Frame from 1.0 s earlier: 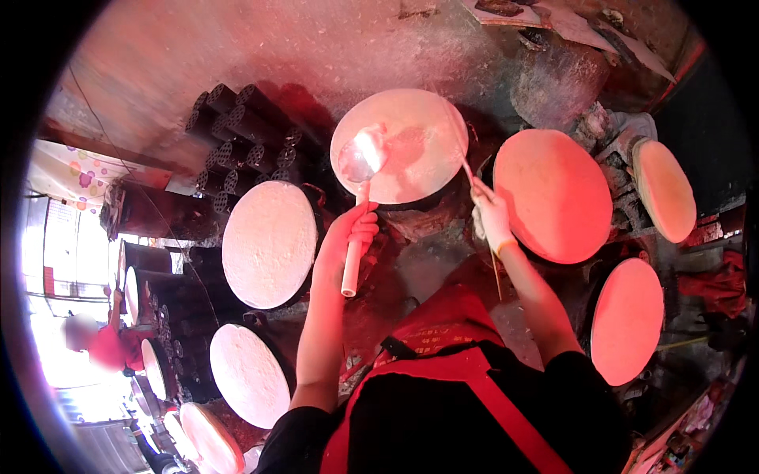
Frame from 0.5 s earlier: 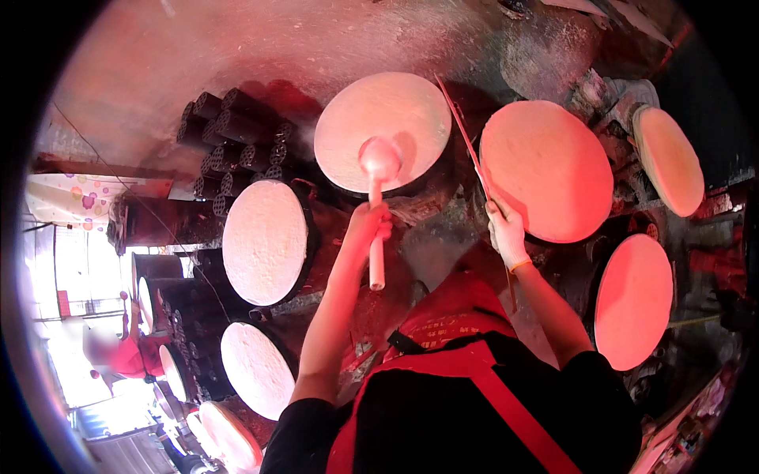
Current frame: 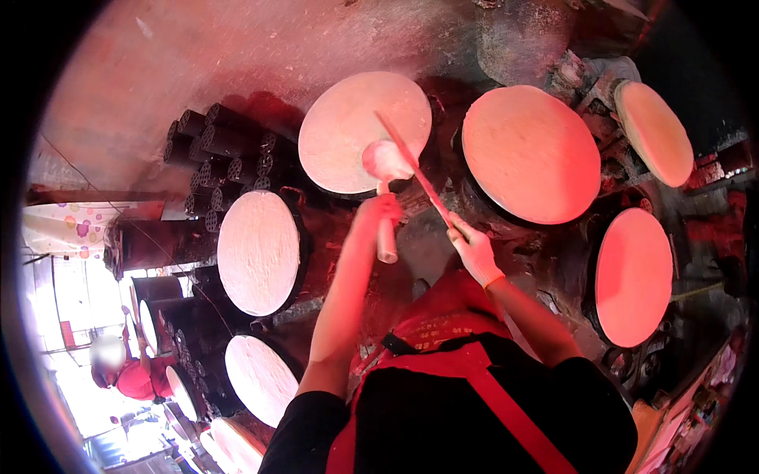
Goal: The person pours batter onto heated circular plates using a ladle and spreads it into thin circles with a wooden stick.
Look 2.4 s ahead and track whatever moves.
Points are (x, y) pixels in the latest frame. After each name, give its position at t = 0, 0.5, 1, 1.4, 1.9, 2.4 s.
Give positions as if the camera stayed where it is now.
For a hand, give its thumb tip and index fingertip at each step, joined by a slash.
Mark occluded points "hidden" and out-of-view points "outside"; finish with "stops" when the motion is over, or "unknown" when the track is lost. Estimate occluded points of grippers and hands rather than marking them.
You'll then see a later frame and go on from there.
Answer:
metal ladle with wooden handle: (385, 193) (346, 251) (373, 268) (387, 235) (396, 163) (389, 161)
long flat wooden stick: (441, 210) (449, 254) (468, 173) (608, 132) (481, 141) (488, 130)
left hand: (394, 200)/(393, 201) (349, 256)/(351, 258) (371, 276)/(381, 271) (382, 246)/(398, 236) (393, 173)/(406, 171) (390, 167)/(401, 167)
right hand: (453, 232)/(455, 214) (461, 282)/(464, 260) (493, 188)/(495, 180) (611, 144)/(610, 150) (480, 156)/(509, 119) (511, 154)/(517, 156)

